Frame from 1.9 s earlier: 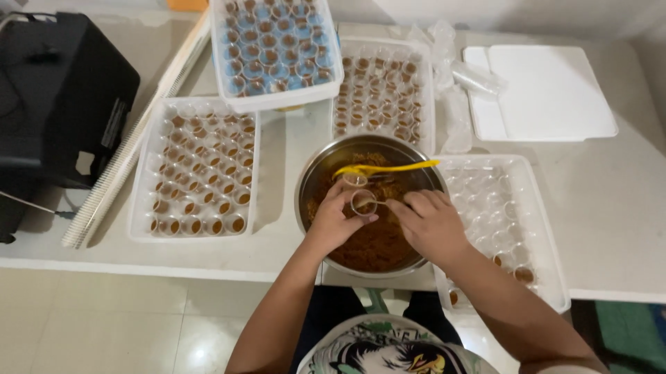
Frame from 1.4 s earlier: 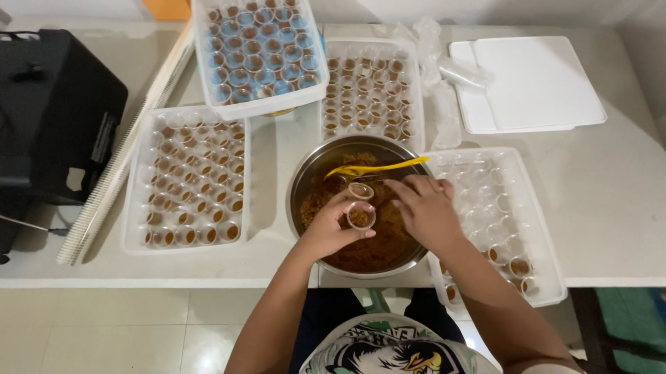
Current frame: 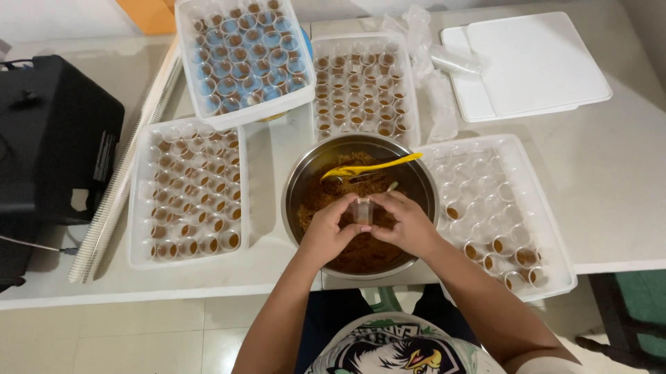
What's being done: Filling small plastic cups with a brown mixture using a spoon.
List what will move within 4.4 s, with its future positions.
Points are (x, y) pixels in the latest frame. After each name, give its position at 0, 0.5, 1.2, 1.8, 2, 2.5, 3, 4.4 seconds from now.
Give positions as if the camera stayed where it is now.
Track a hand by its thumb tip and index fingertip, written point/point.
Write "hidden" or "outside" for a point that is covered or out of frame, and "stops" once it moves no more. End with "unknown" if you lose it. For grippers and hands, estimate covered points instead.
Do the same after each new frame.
powder-coated clear plastic cup: (362, 209) (360, 209) (353, 190) stops
small clear plastic cup: (362, 217) (358, 215) (353, 216) (346, 204) (355, 209) (459, 239) (448, 240) (439, 240)
left hand: (366, 228)/(357, 195) (366, 227)/(366, 203) (368, 233)/(367, 209) (361, 217)/(355, 198) (365, 224)/(361, 200) (362, 219)/(359, 196) (362, 219)/(360, 200) (362, 222)/(360, 203)
right hand: (372, 231)/(371, 195) (376, 225)/(368, 217) (375, 212)/(369, 199) (381, 194)/(374, 182) (381, 211)/(366, 204) (477, 247)/(463, 234) (472, 258)/(455, 239) (467, 243)/(462, 235)

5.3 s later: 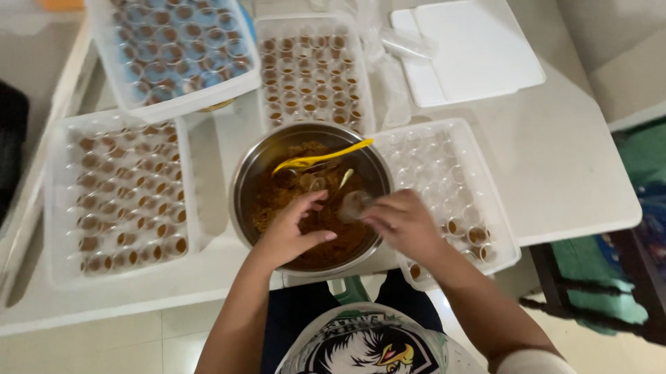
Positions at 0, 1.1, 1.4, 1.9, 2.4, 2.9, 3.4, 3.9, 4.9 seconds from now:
small metal spoon: (343, 183) (343, 183) (343, 183) (340, 191) (335, 200) (316, 179) (312, 192) hidden hidden
small clear plastic cup: (354, 206) (310, 203) (303, 196) (292, 188) (291, 189) (304, 192) (303, 196) (284, 184) (311, 202)
left hand: (330, 230)/(324, 194) (318, 219)/(312, 195) (313, 210)/(305, 188) (303, 200)/(292, 179) (302, 199)/(290, 178) (312, 208)/(295, 184) (310, 210)/(298, 186) (297, 195)/(282, 177) (320, 217)/(307, 179)
right hand: (368, 223)/(367, 215) (405, 214)/(408, 215) (363, 184)/(357, 179) (342, 199)/(345, 199) (345, 198)/(350, 192) (327, 189)/(337, 184) (336, 202)/(323, 191) (346, 181)/(353, 182) (321, 187)/(321, 185)

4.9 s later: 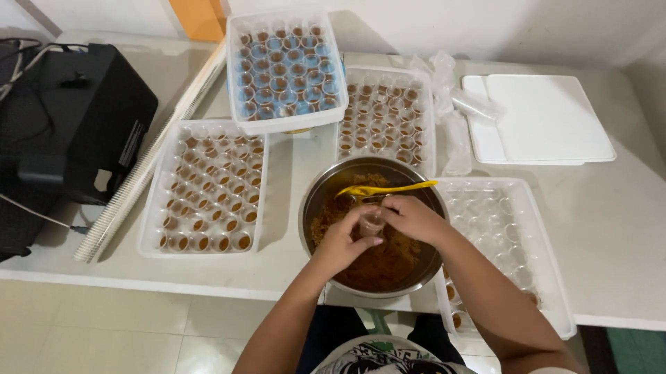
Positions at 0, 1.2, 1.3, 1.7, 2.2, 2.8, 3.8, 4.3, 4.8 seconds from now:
powder-coated clear plastic cup: (371, 218) (376, 218) (375, 217) (375, 216) (384, 208) (363, 209) stops
small clear plastic cup: (370, 226) (374, 227) (373, 226) (372, 225) (367, 227) (388, 232) (462, 264) stops
left hand: (380, 241)/(374, 204) (377, 237)/(369, 206) (377, 236)/(370, 206) (375, 234)/(367, 205) (373, 241)/(371, 216) (375, 244)/(374, 218) (370, 233)/(374, 218) stops
right hand: (382, 216)/(381, 214) (375, 241)/(378, 209) (375, 240)/(379, 208) (374, 239)/(378, 205) (394, 222)/(387, 217) (408, 241)/(407, 238) (487, 278)/(480, 264) (492, 265)/(495, 264) (501, 264)/(498, 264)

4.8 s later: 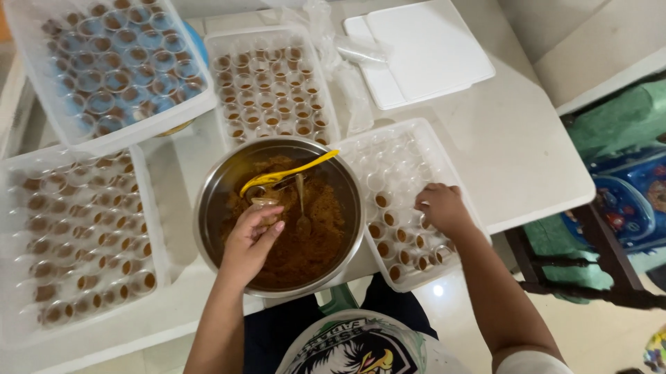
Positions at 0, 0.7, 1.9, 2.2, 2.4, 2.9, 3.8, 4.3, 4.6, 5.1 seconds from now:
small metal spoon: (302, 205) (298, 213) (294, 218) (293, 219) (306, 201) (269, 197) (290, 188) (301, 183) (305, 188) (310, 216)
powder-coated clear plastic cup: (264, 208) (245, 203) (237, 198) (236, 199) (238, 200) (246, 201) (248, 201) (248, 198) (250, 195) (242, 197)
small clear plastic cup: (424, 206) (261, 213) (252, 205) (251, 207) (255, 208) (266, 208) (274, 213) (269, 211) (271, 221) (260, 208)
left hand: (282, 227)/(281, 210) (282, 227)/(270, 207) (270, 214)/(259, 199) (271, 215)/(260, 200) (271, 215)/(257, 198) (279, 222)/(263, 200) (280, 225)/(266, 202) (282, 225)/(268, 201) (283, 229)/(273, 204) (274, 220)/(263, 200)
right hand: (421, 208)/(419, 209) (291, 196)/(284, 191) (303, 222)/(307, 219) (313, 210)/(311, 209) (327, 192)/(325, 192) (305, 208)/(284, 196) (311, 218)/(293, 205) (338, 184)/(330, 180) (347, 189)/(335, 183) (329, 216)/(324, 214)

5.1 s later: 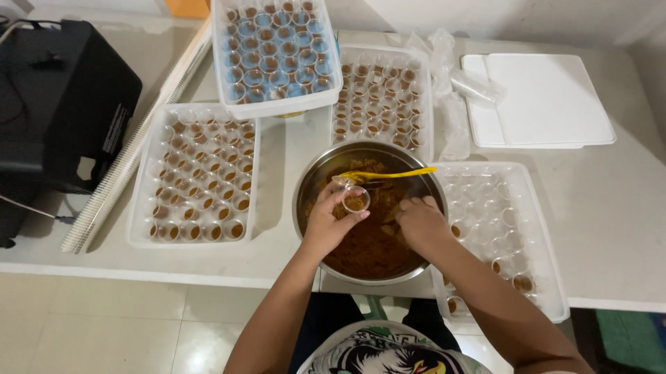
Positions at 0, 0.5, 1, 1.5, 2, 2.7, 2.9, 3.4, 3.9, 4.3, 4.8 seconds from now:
small metal spoon: (394, 222) (398, 196) (403, 205) (407, 214) stops
powder-coated clear plastic cup: (344, 186) (345, 189) (352, 189) (394, 191) (372, 219) (376, 219) (376, 217) (403, 194) (354, 198) stops
small clear plastic cup: (356, 201) (360, 206) (362, 211) (369, 218) (372, 228) (374, 227) (374, 225) (371, 219) (378, 212) (485, 248) (482, 255)
left hand: (366, 214)/(361, 194) (366, 219)/(359, 196) (370, 224)/(365, 199) (378, 242)/(379, 224) (380, 245)/(383, 221) (380, 240)/(375, 204) (380, 237)/(375, 198) (374, 235)/(377, 211) (367, 228)/(370, 209) (358, 214)/(368, 209) (361, 214)/(371, 210)
right hand: (409, 229)/(403, 225) (427, 199)/(420, 195) (428, 206)/(420, 197) (405, 205)/(399, 198) (371, 243)/(372, 211) (379, 241)/(381, 207) (376, 237)/(379, 205) (417, 209)/(409, 202) (395, 224)/(392, 218) (499, 267)/(489, 249) (493, 272)/(486, 255)

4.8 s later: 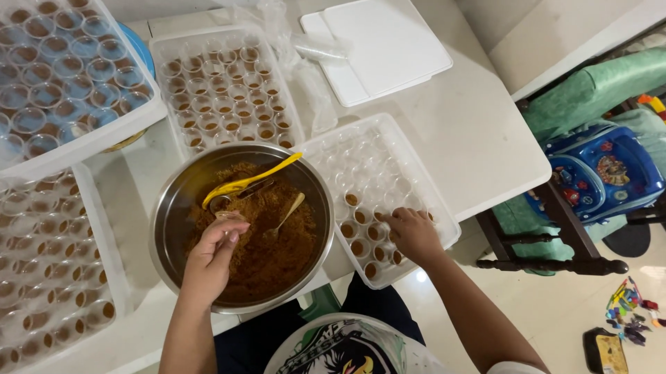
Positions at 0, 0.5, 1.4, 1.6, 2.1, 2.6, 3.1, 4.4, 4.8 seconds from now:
small metal spoon: (285, 217) (285, 217) (285, 217) (285, 217) (278, 224) (272, 230) (273, 223) hidden (246, 204)
powder-coated clear plastic cup: (228, 220) (229, 224) (229, 226) (230, 227) (260, 256) (234, 231) (232, 230) (239, 234) (255, 242)
small clear plastic cup: hidden hidden hidden (392, 192) (246, 232) (207, 215) (203, 217) (210, 218) (233, 220)
left hand: (238, 236)/(246, 228) (236, 236)/(237, 227) (236, 237)/(237, 229) (237, 239)/(230, 231) (264, 272)/(266, 243) (247, 247)/(239, 221) (246, 244)/(235, 219) (248, 248)/(238, 221) (260, 259)/(254, 232)
right hand: (394, 230)/(384, 216) (386, 200)/(392, 204) (384, 200)/(394, 207) (392, 198)/(400, 209) (277, 233)/(266, 229) (293, 216)/(293, 211) (289, 216)/(288, 214) (305, 204)/(302, 204) (274, 204)/(266, 200)

